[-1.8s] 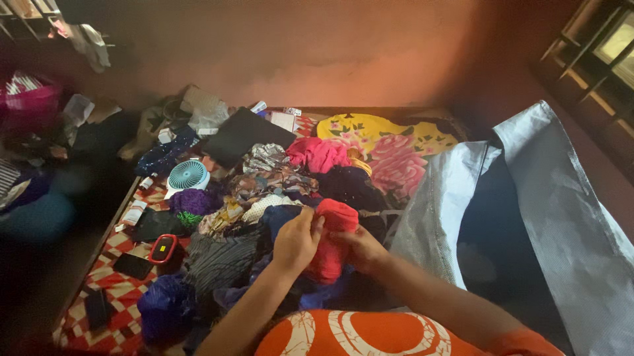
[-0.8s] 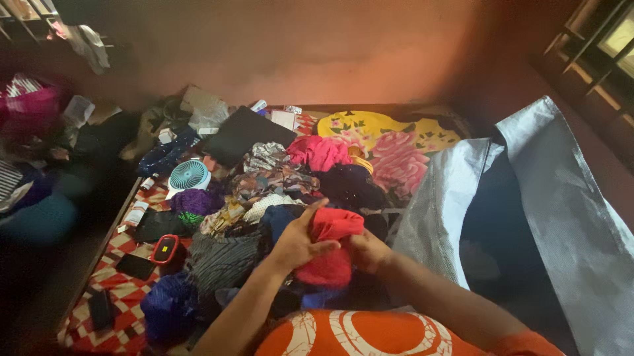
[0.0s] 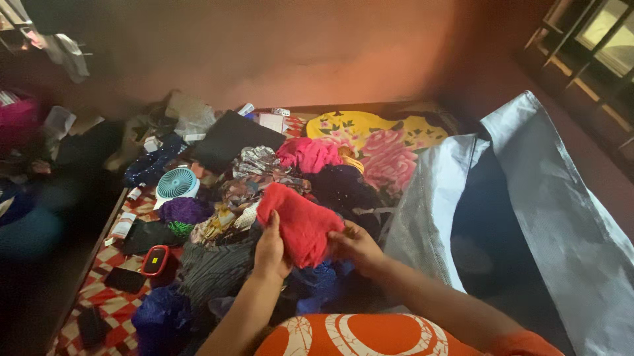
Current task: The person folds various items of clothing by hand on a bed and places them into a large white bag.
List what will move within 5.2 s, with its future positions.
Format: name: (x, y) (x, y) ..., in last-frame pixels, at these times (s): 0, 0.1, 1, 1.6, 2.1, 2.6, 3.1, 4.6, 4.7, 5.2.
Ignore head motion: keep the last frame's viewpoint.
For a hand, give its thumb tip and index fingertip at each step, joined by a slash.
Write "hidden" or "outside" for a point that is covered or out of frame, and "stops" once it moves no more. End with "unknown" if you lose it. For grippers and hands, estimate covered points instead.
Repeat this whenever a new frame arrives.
red folded cloth: (299, 223) (296, 219) (374, 217) (472, 210) (467, 246) hidden hidden hidden hidden hidden
left hand: (272, 210)/(290, 203) (265, 210)/(282, 204) (345, 206)/(355, 204) (468, 205)/(462, 189) (471, 237)/(454, 219) (453, 225)/(450, 217) (295, 217)/(294, 215) (180, 244)/(183, 244) (184, 238)/(186, 238) (206, 224)/(208, 225)
right hand: (332, 234)/(329, 231) (342, 229)/(330, 227) (391, 230)/(383, 215) (486, 244)/(483, 238) (498, 275)/(489, 271) (498, 252)/(494, 246) (529, 206)/(510, 142) (193, 132)/(198, 70) (185, 138)/(191, 78) (249, 189)/(257, 178)

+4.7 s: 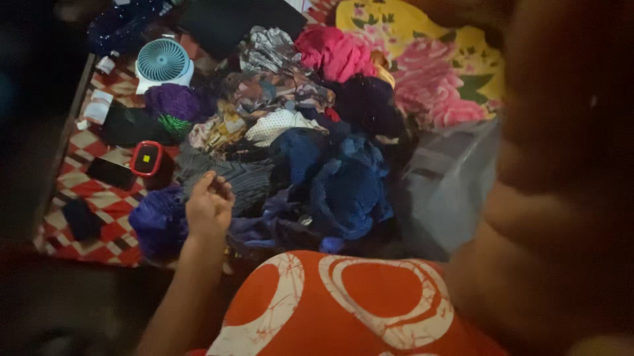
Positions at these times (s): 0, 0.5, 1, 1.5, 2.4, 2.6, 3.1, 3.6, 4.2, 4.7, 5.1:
white polka-dot garment with black trim: (279, 126) (279, 126) (292, 127) (296, 129) (247, 84) (293, 104) (321, 188) (313, 198) (354, 221) (350, 221) (318, 225)
left hand: (208, 177)/(210, 176) (228, 154)/(231, 155) (280, 139)/(280, 138) (278, 149)/(283, 143) (223, 83)/(242, 75) (276, 131)/(299, 114) (306, 156)/(302, 159) (254, 141)/(254, 123) (360, 201)/(335, 148) (374, 198)/(379, 186) (222, 169)/(233, 148)
right hand: (561, 287)/outside (332, 151)/(330, 126) (325, 161)/(330, 149) (336, 183)/(332, 181) (320, 206)/(318, 194) (340, 176)/(324, 170) (347, 164)/(347, 160) (403, 179)/(403, 165) (415, 153)/(402, 147) (367, 224)/(356, 195) (389, 198)/(387, 182)

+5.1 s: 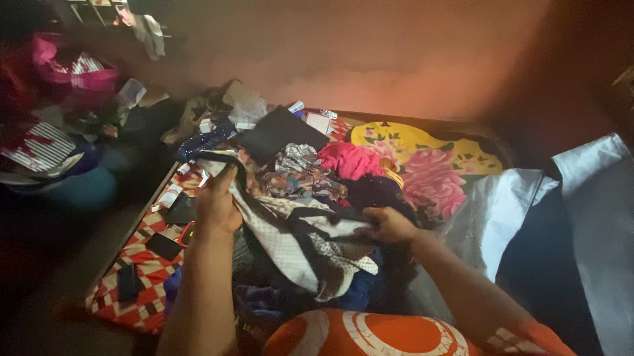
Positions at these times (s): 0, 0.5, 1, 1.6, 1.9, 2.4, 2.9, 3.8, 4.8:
white polka-dot garment with black trim: (297, 237) (329, 215) (344, 224) (333, 182) (335, 155) (336, 167) (342, 196) (351, 229) (358, 197)
left hand: (232, 165)/(241, 157) (264, 181)/(269, 179) (287, 186)/(284, 182) (274, 125)/(268, 122) (268, 121)/(263, 108) (264, 131)/(261, 119) (284, 155)/(286, 149) (320, 234)/(338, 244) (275, 185)/(277, 178)
right hand: (363, 235)/(363, 223) (401, 169)/(397, 165) (399, 180)/(390, 179) (432, 117)/(418, 111) (425, 131)/(421, 109) (413, 146)/(424, 137) (398, 169)/(390, 160) (375, 197)/(349, 200) (423, 185)/(405, 182)

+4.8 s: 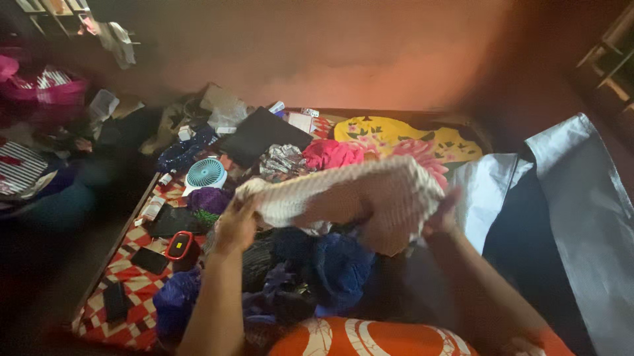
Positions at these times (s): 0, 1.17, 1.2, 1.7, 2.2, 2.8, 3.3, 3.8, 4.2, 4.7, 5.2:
white polka-dot garment with black trim: (347, 198) (350, 248) (351, 247) (347, 241) (343, 233) (313, 212) (313, 159) (321, 248) (324, 256) (324, 263) (324, 197)
left hand: (262, 194)/(264, 186) (314, 228)/(318, 226) (313, 228)/(317, 226) (306, 216)/(309, 229) (305, 230)/(289, 215) (220, 194)/(224, 182) (200, 144)/(199, 136) (251, 273)/(240, 277) (233, 268)/(254, 278) (251, 323)/(250, 326) (213, 206)/(212, 180)
right hand: (409, 180)/(391, 178) (361, 237)/(355, 237) (362, 236)/(356, 238) (375, 204)/(357, 213) (414, 194)/(392, 194) (456, 162)/(425, 169) (467, 135)/(456, 129) (412, 246)/(410, 253) (419, 276)/(421, 277) (427, 250)/(423, 251) (454, 153)/(458, 156)

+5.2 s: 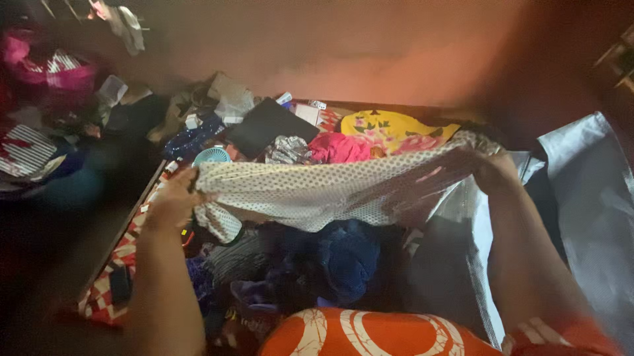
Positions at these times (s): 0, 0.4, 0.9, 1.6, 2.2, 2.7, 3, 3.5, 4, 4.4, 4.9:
white polka-dot garment with black trim: (327, 190) (330, 180) (344, 187) (359, 235) (337, 227) (323, 216) (327, 214) (329, 206) (323, 217) (346, 207) (331, 217)
left hand: (215, 196)/(215, 169) (190, 147)/(186, 134) (219, 174)/(201, 159) (390, 171)/(368, 154) (348, 149)/(332, 144) (327, 139)/(314, 137) (311, 148)/(294, 138) (301, 148)/(286, 135) (304, 156)/(293, 133) (277, 144)/(283, 137) (283, 170)/(269, 140)
right hand: (463, 151)/(467, 154) (493, 127)/(486, 124) (546, 131)/(538, 123) (371, 160)/(351, 152) (377, 171)/(378, 159) (363, 226)/(361, 214) (394, 211)/(395, 202) (410, 203)/(414, 193) (395, 196)/(395, 188) (428, 180)/(390, 183) (410, 159)/(387, 157)

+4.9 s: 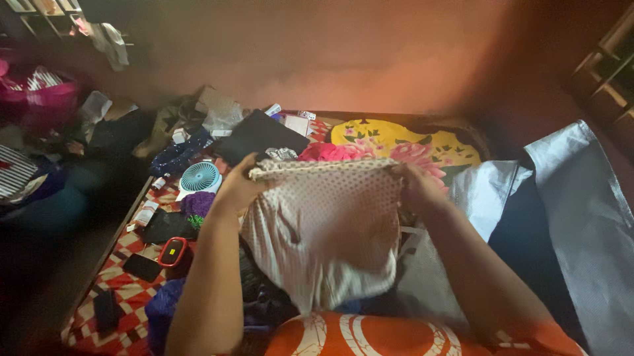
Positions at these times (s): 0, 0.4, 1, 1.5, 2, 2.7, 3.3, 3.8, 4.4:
white polka-dot garment with black trim: (325, 227) (325, 202) (326, 259) (326, 243) (322, 242) (310, 242) (315, 241) (307, 231) (321, 211)
left hand: (276, 181)/(262, 152) (283, 233)/(281, 199) (288, 267)/(289, 246) (316, 240)/(303, 224) (292, 263)/(302, 256) (354, 257)/(352, 227) (320, 234)/(315, 238) (294, 215)/(301, 208) (300, 218)/(304, 212)
right hand: (402, 169)/(380, 167) (397, 202)/(380, 195) (375, 258)/(367, 258) (366, 234)/(372, 240) (368, 253)/(367, 255) (357, 244)/(358, 239) (351, 255)/(365, 214) (346, 220)/(342, 202) (362, 218)/(357, 203)

